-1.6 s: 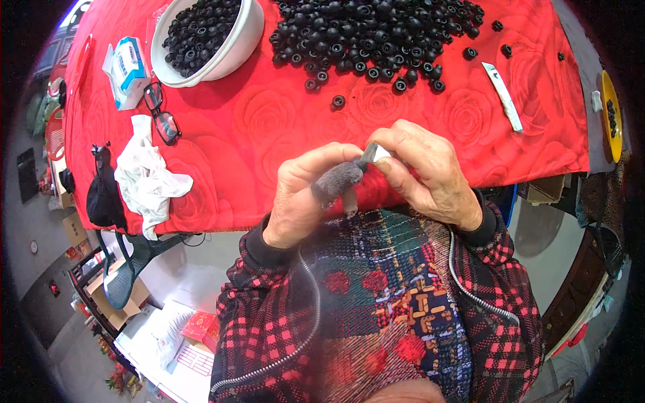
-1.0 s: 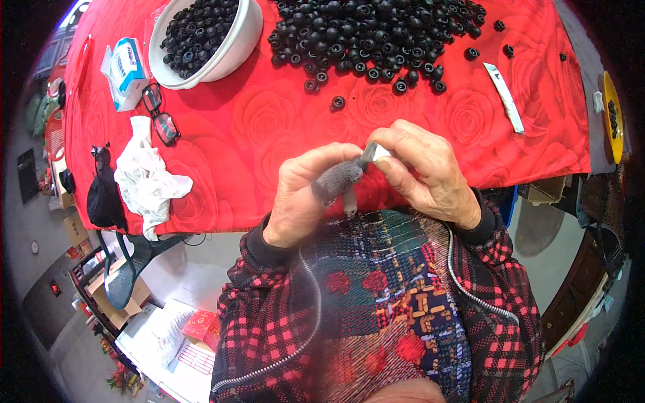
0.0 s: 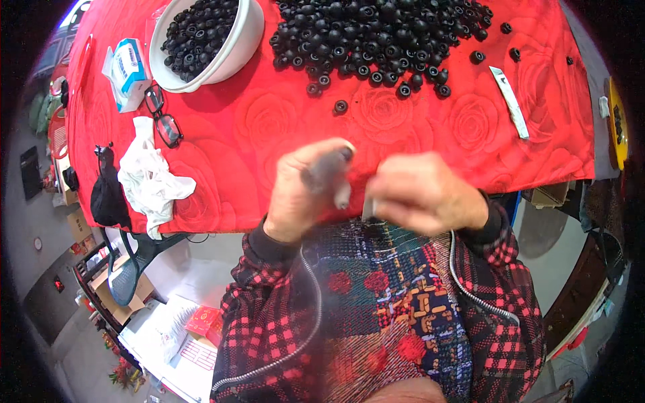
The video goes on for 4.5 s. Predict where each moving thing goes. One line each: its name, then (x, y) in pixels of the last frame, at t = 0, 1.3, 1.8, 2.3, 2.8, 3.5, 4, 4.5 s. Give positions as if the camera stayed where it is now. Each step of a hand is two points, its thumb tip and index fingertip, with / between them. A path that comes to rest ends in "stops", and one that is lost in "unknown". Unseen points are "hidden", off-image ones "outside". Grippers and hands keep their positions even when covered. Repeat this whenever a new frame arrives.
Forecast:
white-handled utility knife: (369, 207) (371, 200) (365, 161) (372, 179) (378, 225) (379, 188) (362, 179) (362, 174)
small round black plastic cap: (346, 154) (340, 159) (343, 177) (344, 189) (354, 210) (347, 195) (348, 191) (350, 186)
left hand: (333, 164)/(349, 149) (327, 162)/(342, 151) (339, 189)/(345, 171) (337, 198)/(336, 180) (349, 207)/(358, 204) (337, 200)/(347, 182) (341, 200)/(349, 184) (339, 193)/(350, 175)
right hand: (383, 209)/(376, 197) (377, 204)/(368, 192) (350, 184)/(354, 179) (349, 199)/(348, 185) (356, 224)/(342, 204) (379, 200)/(369, 176) (371, 187)/(364, 169) (370, 183)/(365, 169)

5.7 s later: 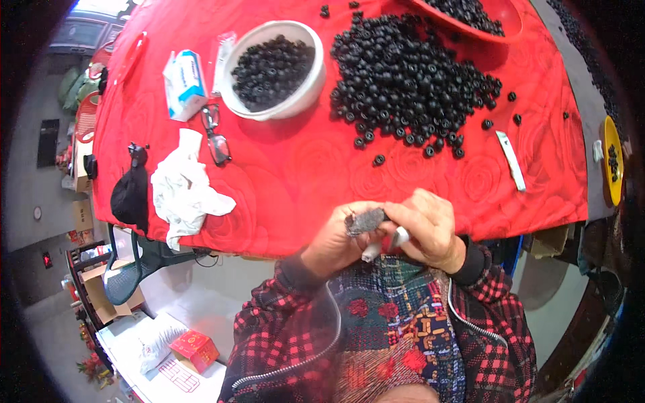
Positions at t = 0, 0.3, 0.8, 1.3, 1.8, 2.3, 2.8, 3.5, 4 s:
white-handled utility knife: (399, 238) (414, 210) (409, 203) (432, 201) (428, 241) (423, 262) (416, 222) (410, 216) (408, 217)
small round black plastic cap: (379, 159) (379, 159) (379, 159) (393, 190) (399, 230) (401, 237) (396, 229) stops
left hand: (376, 214)/(389, 210) (279, 130)/(285, 119) (372, 162)/(366, 151) (384, 192)/(394, 186) (389, 232)/(399, 237) (392, 232)/(406, 231) (390, 237)/(401, 222) (387, 230)/(398, 217) (384, 230)/(395, 219)
right hand: (389, 229)/(389, 208) (403, 204)/(409, 198) (407, 202)/(409, 190) (409, 205)/(412, 188) (398, 242)/(399, 219) (401, 248)/(404, 226) (416, 235)/(416, 211) (411, 227)/(411, 206) (410, 228)/(411, 209)

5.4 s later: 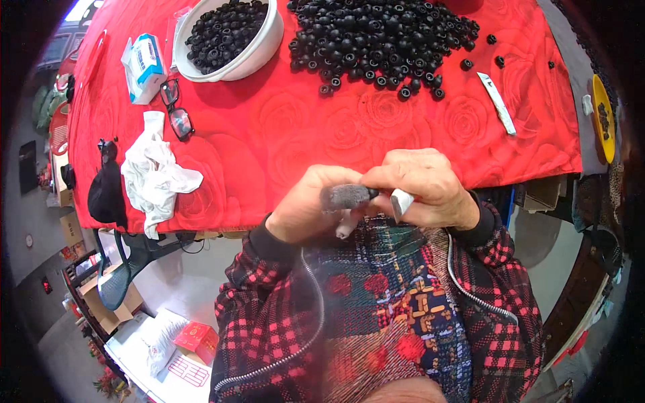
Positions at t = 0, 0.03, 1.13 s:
white-handled utility knife: (400, 203) (402, 202) (382, 157)
small round black plastic cap: (372, 192) (372, 191) (368, 172)
left hand: (361, 186)/(375, 189) (362, 185)/(376, 188) (358, 179)/(370, 165)
right hand: (377, 198)/(367, 177) (376, 198)/(368, 176) (388, 170)/(383, 149)

